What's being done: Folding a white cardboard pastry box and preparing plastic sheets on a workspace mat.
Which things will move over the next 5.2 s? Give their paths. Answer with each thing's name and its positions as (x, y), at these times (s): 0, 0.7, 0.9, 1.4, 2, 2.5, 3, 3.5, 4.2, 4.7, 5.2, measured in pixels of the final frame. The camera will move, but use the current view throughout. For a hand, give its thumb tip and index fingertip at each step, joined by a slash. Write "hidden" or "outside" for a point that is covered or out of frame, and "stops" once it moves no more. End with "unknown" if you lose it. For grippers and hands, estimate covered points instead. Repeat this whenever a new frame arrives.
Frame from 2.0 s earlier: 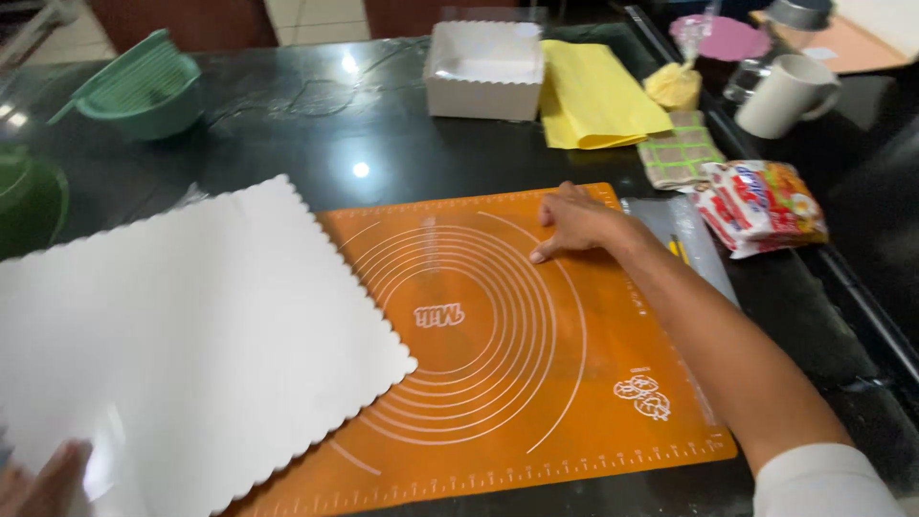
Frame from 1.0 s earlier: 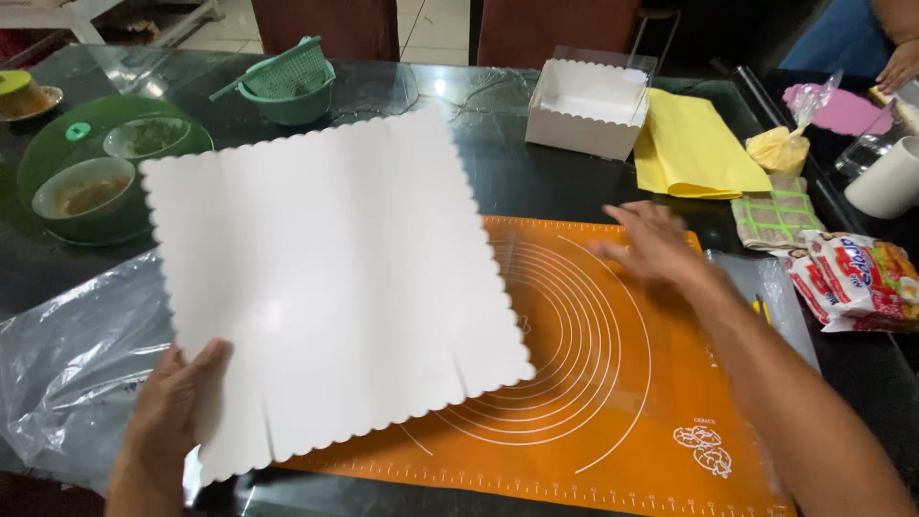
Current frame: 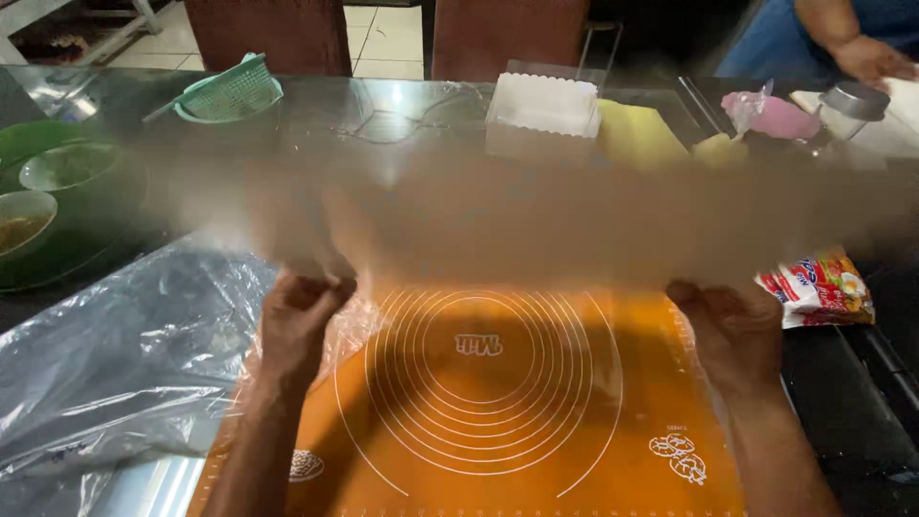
white scalloped cardboard pastry box blank: (503, 215) (509, 335) (508, 334) (538, 279) (508, 355) (527, 344) (525, 348) (507, 346) (507, 350) (510, 355) (529, 350)
left hand: (343, 289)/(338, 277) (384, 290)/(374, 282) (384, 291)/(370, 279) (374, 283)/(382, 247) (389, 314)/(358, 263) (446, 282)/(420, 248) (502, 316)/(469, 279) (500, 314)/(473, 278) (491, 298)/(475, 259) (417, 300)/(381, 256) (416, 291)/(421, 267)
right hand: (695, 275)/(699, 253) (631, 301)/(634, 276) (630, 303)/(635, 276) (693, 280)/(685, 260) (601, 312)/(585, 271) (608, 291)/(570, 269) (614, 286)/(569, 277) (513, 339)/(528, 291) (504, 307)/(521, 263) (587, 269)/(578, 234) (508, 241)/(507, 197)

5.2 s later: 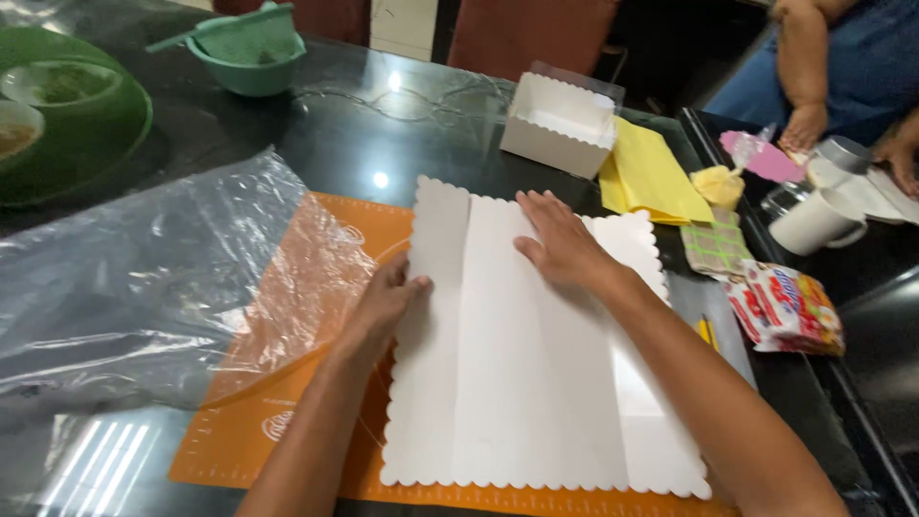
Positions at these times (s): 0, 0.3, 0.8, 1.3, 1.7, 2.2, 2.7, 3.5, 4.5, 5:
white scalloped cardboard pastry box blank: (534, 348) (519, 342) (519, 340) (521, 366) (508, 368) (512, 366) (519, 368) (504, 364) (517, 365) (546, 347)
left hand: (427, 278)/(433, 255) (418, 285)/(389, 224) (479, 335)/(476, 292) (424, 287)/(429, 278) (490, 303)/(485, 266) (433, 252)/(443, 205) (433, 262)/(438, 255) (552, 312)/(542, 273) (549, 311)/(542, 273) (533, 392)/(535, 303)
right hand: (522, 239)/(526, 194) (498, 247)/(509, 215) (514, 240)/(513, 223) (522, 326)/(518, 295) (519, 310)/(528, 277) (492, 307)/(499, 269) (493, 310)/(502, 268) (568, 262)/(564, 247) (614, 319)/(582, 278) (612, 385)/(608, 325)

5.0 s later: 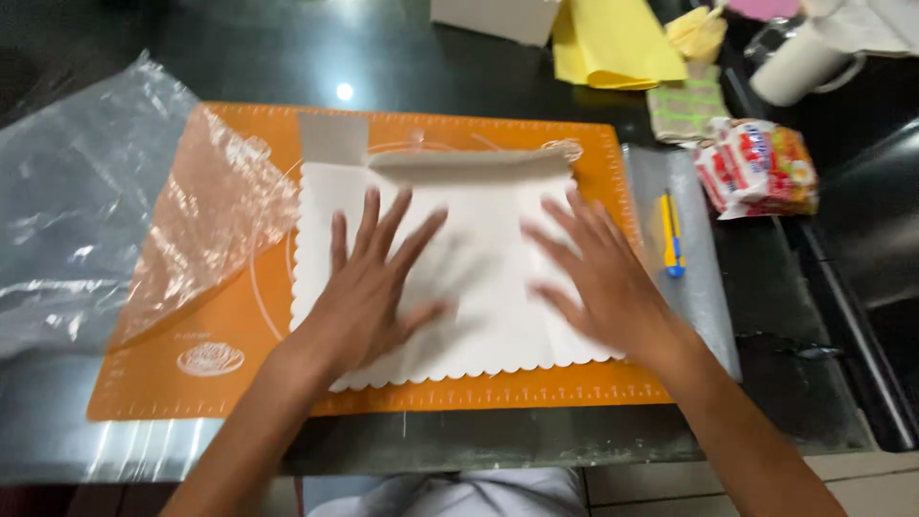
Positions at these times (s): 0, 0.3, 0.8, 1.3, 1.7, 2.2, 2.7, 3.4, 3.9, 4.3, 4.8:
white scalloped cardboard pastry box blank: (457, 258) (447, 263) (443, 252) (451, 244) (452, 250) (450, 255) (445, 245) (442, 235) (434, 233) (441, 238) (428, 231)
left hand: (448, 308)/(439, 210) (346, 412)/(339, 309) (317, 356)/(315, 338) (342, 246)/(342, 231) (373, 285)/(368, 231) (411, 431)/(421, 314) (372, 358)/(414, 320) (368, 335)/(394, 294) (396, 290)/(374, 212) (420, 317)/(440, 278) (478, 320)/(509, 287)
right hand: (534, 291)/(526, 225) (533, 391)/(516, 330) (485, 396)/(475, 332) (488, 384)/(481, 339) (481, 393)/(478, 344) (481, 395)/(484, 347) (504, 383)/(492, 326) (527, 322)/(509, 302) (498, 279)/(511, 226) (525, 335)/(489, 286) (606, 361)/(560, 315)

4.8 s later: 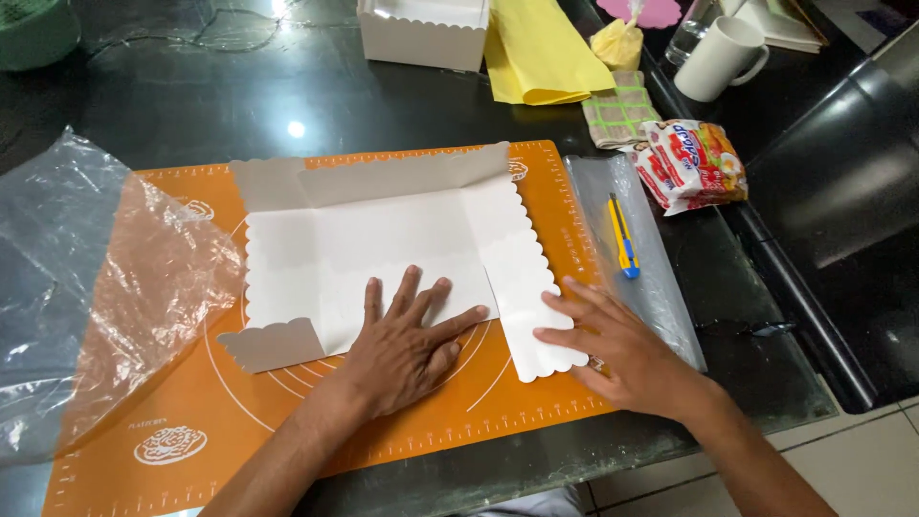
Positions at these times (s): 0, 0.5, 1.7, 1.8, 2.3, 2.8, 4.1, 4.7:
white scalloped cardboard pastry box blank: (395, 266) (393, 261) (408, 251) (410, 247) (399, 238) (292, 86) (356, 104) (359, 107)
left hand: (456, 346)/(483, 308) (460, 347)/(485, 310) (290, 350)/(292, 329) (323, 359)/(328, 327) (318, 330)/(321, 320) (278, 226)/(280, 234) (305, 237)/(306, 229) (309, 240)/(311, 234)
right hand: (585, 367)/(535, 329) (529, 284)/(532, 251) (548, 305)/(535, 284) (526, 325)/(504, 292) (491, 330)/(472, 273) (573, 187)/(551, 185) (583, 197)/(560, 201) (514, 248)/(498, 237)

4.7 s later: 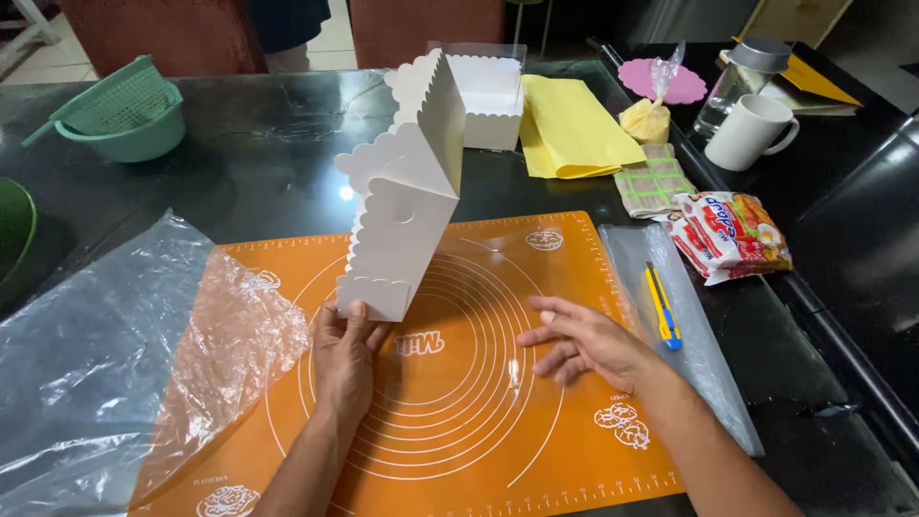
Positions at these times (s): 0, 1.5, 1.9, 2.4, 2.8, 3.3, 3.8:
white scalloped cardboard pastry box blank: (406, 187) (199, 231) (231, 301) (228, 309) stops
clear stiff plastic lid sheet: (481, 309) (535, 249) (534, 252) (537, 257) (537, 260) (524, 252) (507, 282)
left hand: (358, 305)/(360, 299) (131, 349)/(118, 347) (154, 397)/(140, 391) (188, 401)/(120, 356) (266, 368)/(219, 314) (419, 305)/(396, 280) (415, 323)/(417, 311)
right hand: (549, 314)/(533, 302) (593, 287)/(569, 261) (602, 277)/(586, 256) (599, 279)/(585, 260) (599, 279)/(588, 263) (603, 281)/(582, 250) (607, 278)/(589, 272)

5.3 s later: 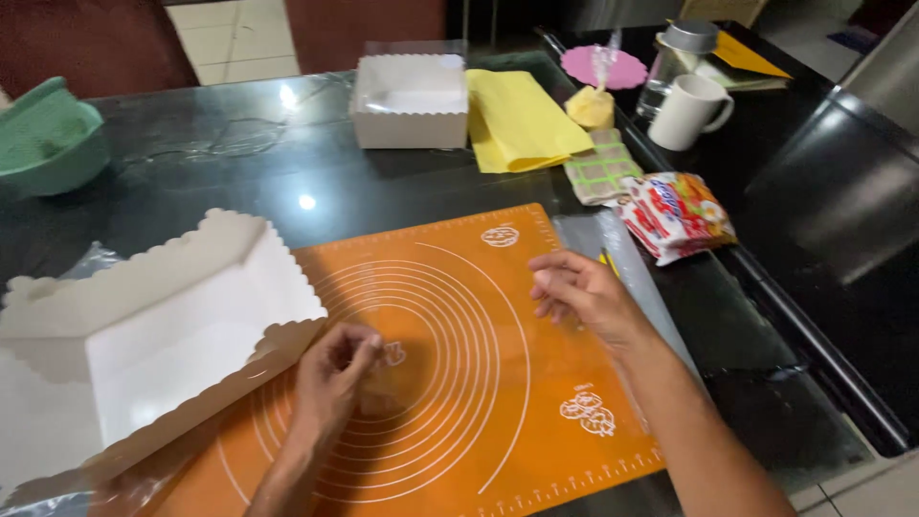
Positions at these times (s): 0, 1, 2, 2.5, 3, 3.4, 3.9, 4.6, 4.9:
clear stiff plastic lid sheet: (459, 309) (479, 295) (378, 341) (403, 326) (407, 320) (412, 324) (407, 322) (380, 323) (374, 320)
left hand: (378, 343)/(382, 344) (321, 349)/(305, 321) (287, 379)/(211, 334) (395, 424)/(401, 394) (385, 402)/(396, 374) (387, 374)/(386, 368) (331, 378)/(331, 378) (340, 364)/(344, 351) (346, 367)/(341, 348)
right hand: (548, 275)/(536, 270) (583, 252)/(583, 244) (490, 337)/(465, 329) (456, 401)/(454, 388) (459, 371)/(463, 371) (496, 355)/(500, 344) (512, 325)/(505, 321) (353, 376)/(354, 323) (352, 334)/(368, 336)

